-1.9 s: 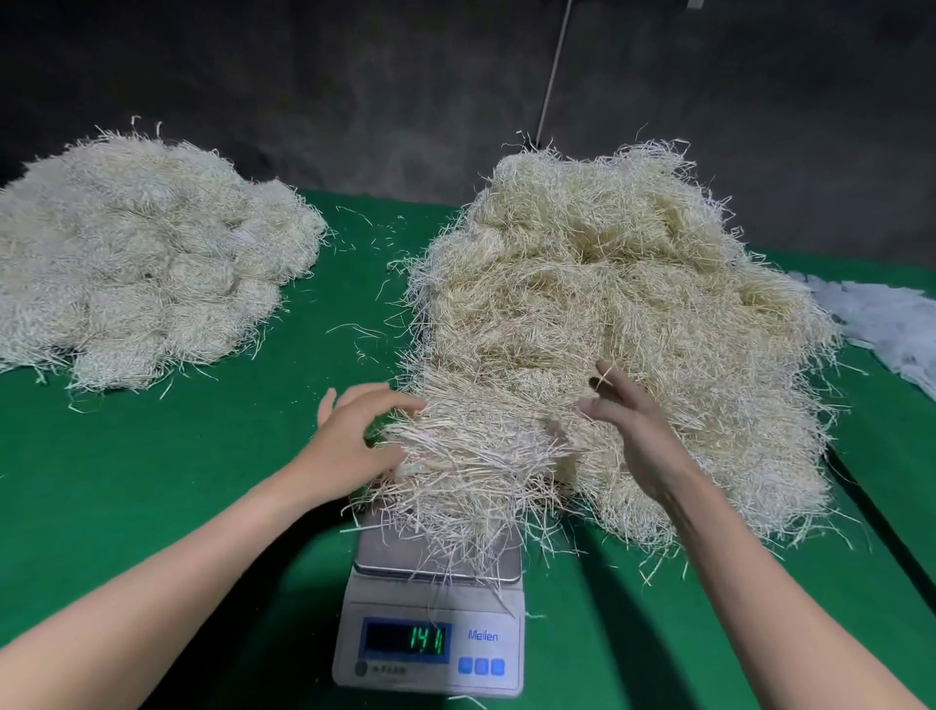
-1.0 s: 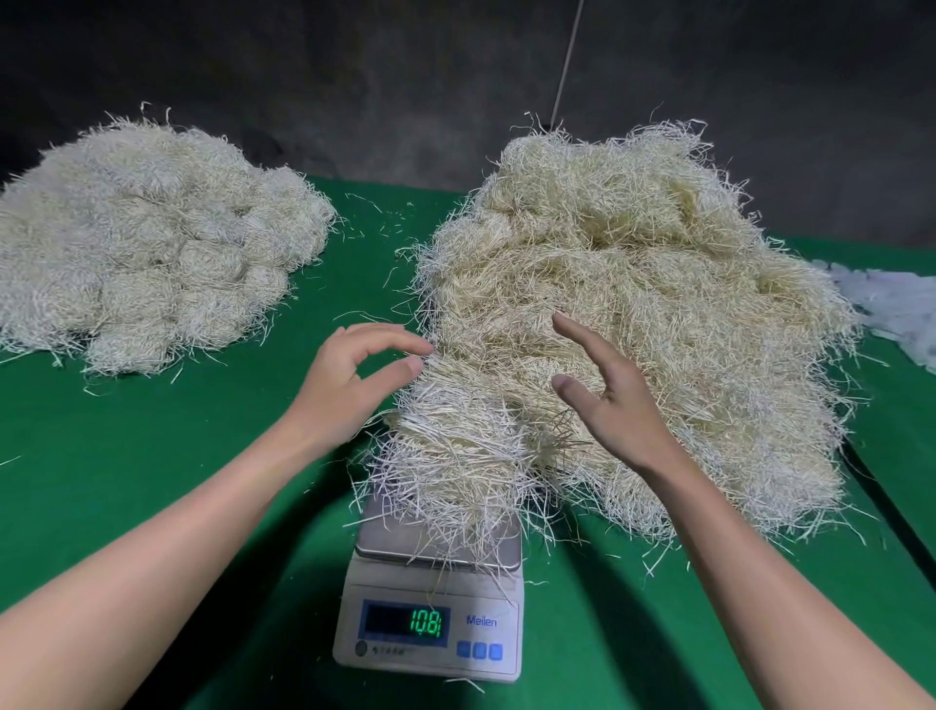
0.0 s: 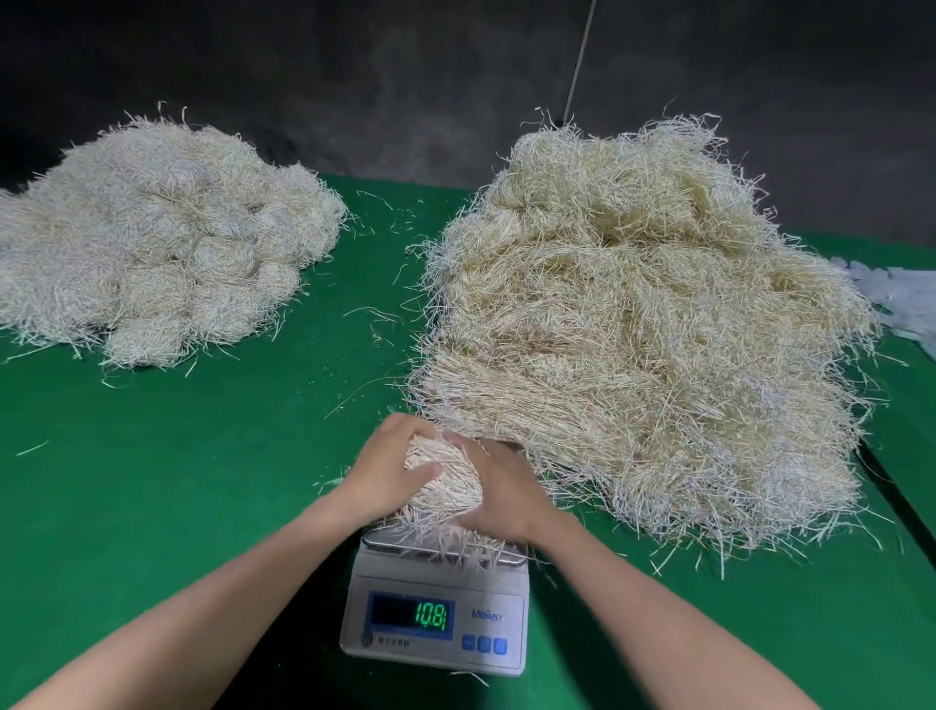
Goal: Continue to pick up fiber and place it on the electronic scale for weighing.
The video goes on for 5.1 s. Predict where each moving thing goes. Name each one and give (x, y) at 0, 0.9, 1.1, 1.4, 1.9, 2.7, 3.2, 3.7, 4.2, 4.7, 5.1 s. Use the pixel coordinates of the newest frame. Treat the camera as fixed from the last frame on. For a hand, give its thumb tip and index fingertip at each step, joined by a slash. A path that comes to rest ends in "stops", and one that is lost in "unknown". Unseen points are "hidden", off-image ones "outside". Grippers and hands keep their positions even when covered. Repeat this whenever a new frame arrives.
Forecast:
pale shredded fiber bundle: (443, 482) (498, 327) (524, 350) (515, 362) (524, 378) (514, 342) (515, 354) (517, 367) (518, 365) (531, 400) (543, 389)
left hand: (443, 464)/(441, 429) (480, 272)/(493, 303) (502, 319)/(522, 338) (522, 341)/(518, 347) (539, 252)/(537, 298) (501, 314)/(518, 333) unknown
right hand: (449, 524)/(446, 428) (476, 309)/(480, 306) (530, 278)/(521, 304) (524, 299)/(515, 329) (510, 292)/(526, 261) (535, 299)/(543, 295) unknown

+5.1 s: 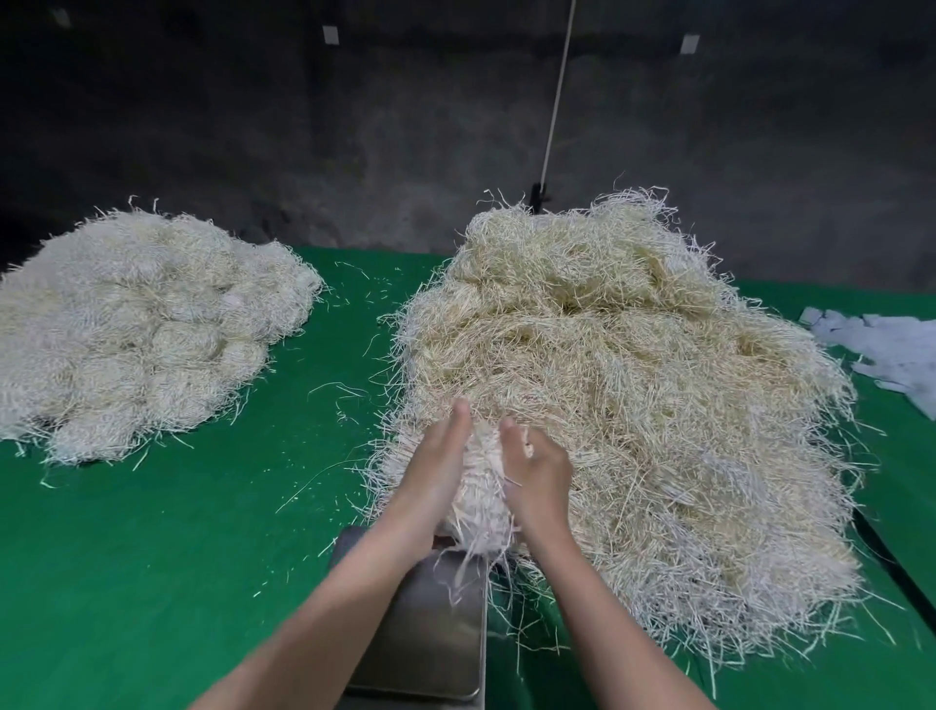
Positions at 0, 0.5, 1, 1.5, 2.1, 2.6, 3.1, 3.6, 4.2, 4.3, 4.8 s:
pale shredded fiber bundle: (480, 495) (458, 463) (446, 468) (473, 502) (505, 464) (448, 464) (480, 499) (513, 478) (498, 509) (461, 496) (469, 506)
left hand: (462, 396)/(457, 405) (440, 408)/(460, 424) (443, 410)/(457, 419) (469, 436)/(480, 452) (448, 437)/(404, 402) (428, 404)/(444, 435) (451, 444)/(464, 479) (500, 444)/(478, 436) (468, 448)/(482, 477) (455, 436)/(473, 459) (456, 399)/(470, 444)
right hand: (506, 410)/(495, 434) (492, 414)/(475, 443) (478, 437)/(449, 447) (496, 432)/(493, 416) (553, 384)/(573, 397) (470, 424)/(447, 452) (502, 428)/(509, 402) (553, 415)/(544, 429) (520, 449)/(496, 461) (484, 463)/(460, 486) (483, 430)/(469, 444)

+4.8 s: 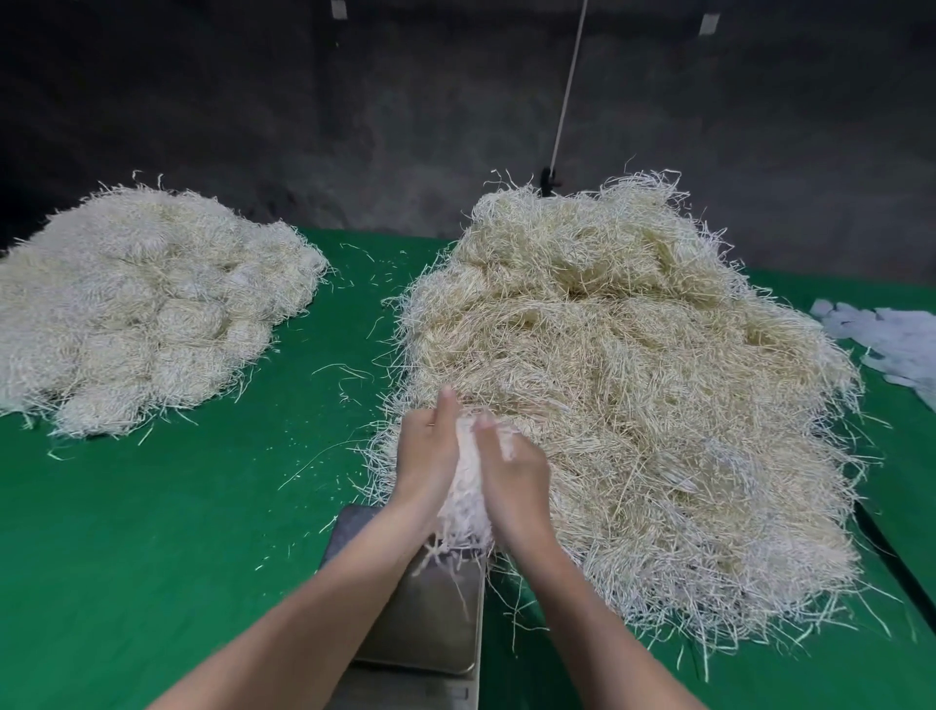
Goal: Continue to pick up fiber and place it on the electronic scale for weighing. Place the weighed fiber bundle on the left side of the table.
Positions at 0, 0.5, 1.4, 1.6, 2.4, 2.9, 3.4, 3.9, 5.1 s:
pale shredded fiber bundle: (468, 486) (481, 479) (506, 451) (467, 449) (451, 463) (433, 511) (358, 462) (334, 430) hidden
left hand: (457, 379)/(471, 426) (447, 438)/(472, 467) (427, 430)/(405, 421) (441, 396)/(473, 423) (435, 433)/(456, 442) (427, 384)/(458, 401) (337, 399)/(348, 435) (319, 358)/(364, 389) unknown
right hand: (484, 411)/(470, 425) (506, 425)/(494, 460) (548, 414)/(536, 405) (488, 430)/(490, 404) (478, 442)/(463, 473) (425, 403)/(447, 380) (405, 401)/(403, 424) (389, 371)/(439, 393) unknown

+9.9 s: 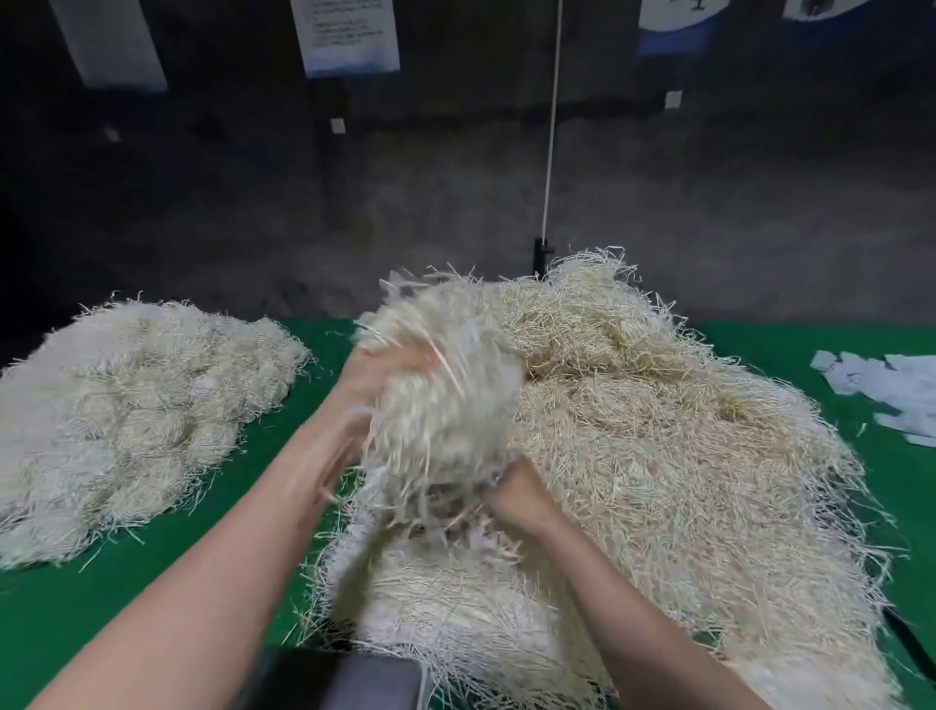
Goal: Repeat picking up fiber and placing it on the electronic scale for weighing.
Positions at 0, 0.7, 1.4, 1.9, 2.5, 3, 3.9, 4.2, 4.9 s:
pale shredded fiber bundle: (436, 403) (414, 396) (303, 463) (229, 688) (177, 544) (216, 653) outside outside outside
left hand: (439, 365)/(421, 312) (399, 367)/(369, 369) (335, 456)/(370, 455) (202, 596)/(293, 515) (212, 506)/(227, 492) (215, 610)/(276, 502) (271, 688)/(296, 633) (270, 682)/(286, 628) (207, 617)/(209, 610)
right hand: (466, 486)/(465, 489) (582, 560)/(588, 583) (310, 524)/(329, 473) (294, 641)/(336, 599) (195, 561)/(252, 535) (301, 615)/(275, 597) (330, 698)/(357, 679) (341, 697)/(370, 654) (349, 632)/(320, 614)

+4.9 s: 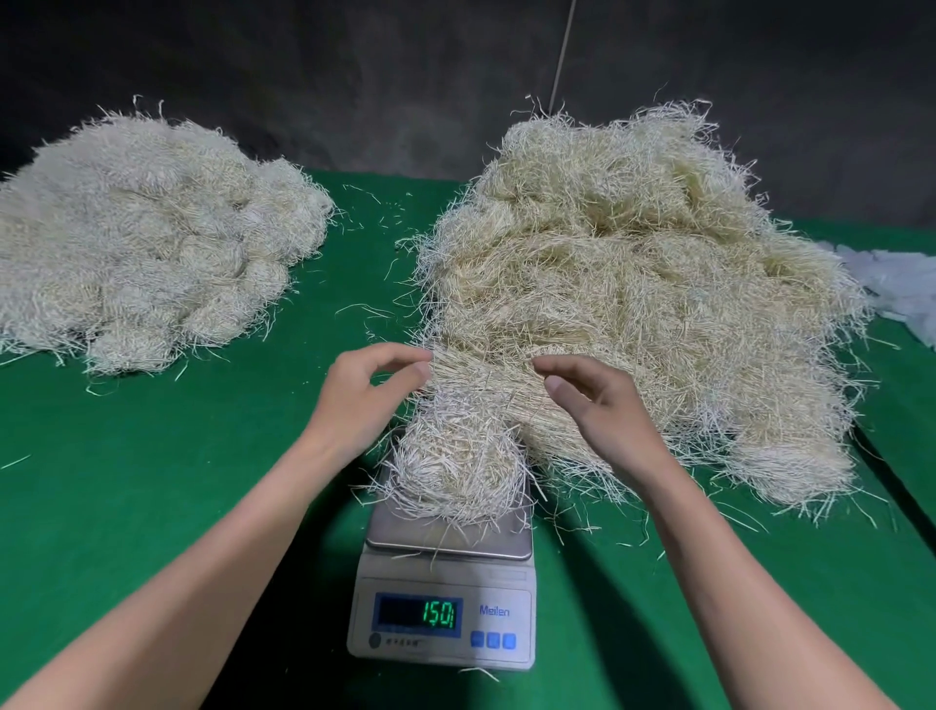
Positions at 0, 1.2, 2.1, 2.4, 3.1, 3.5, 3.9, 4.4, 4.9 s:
pale shredded fiber bundle: (458, 463) (458, 463) (470, 358) (517, 334) (545, 386) (539, 386) (509, 339) (526, 355) (539, 402)
left hand: (428, 364)/(439, 355) (438, 387)/(450, 382) (469, 305)/(462, 320) (512, 345)/(507, 328) (512, 331)/(533, 354) (548, 335)/(561, 337) (475, 308)/(502, 328) (496, 353)/(515, 358) (543, 331)/(552, 344)
right hand: (542, 379)/(533, 360) (466, 419)/(491, 316) (455, 382)/(458, 309) (519, 322)/(544, 270) (547, 315)/(542, 344) (541, 296)/(521, 322) (517, 349)/(504, 368) (543, 350)/(523, 358) (524, 298)/(504, 304)

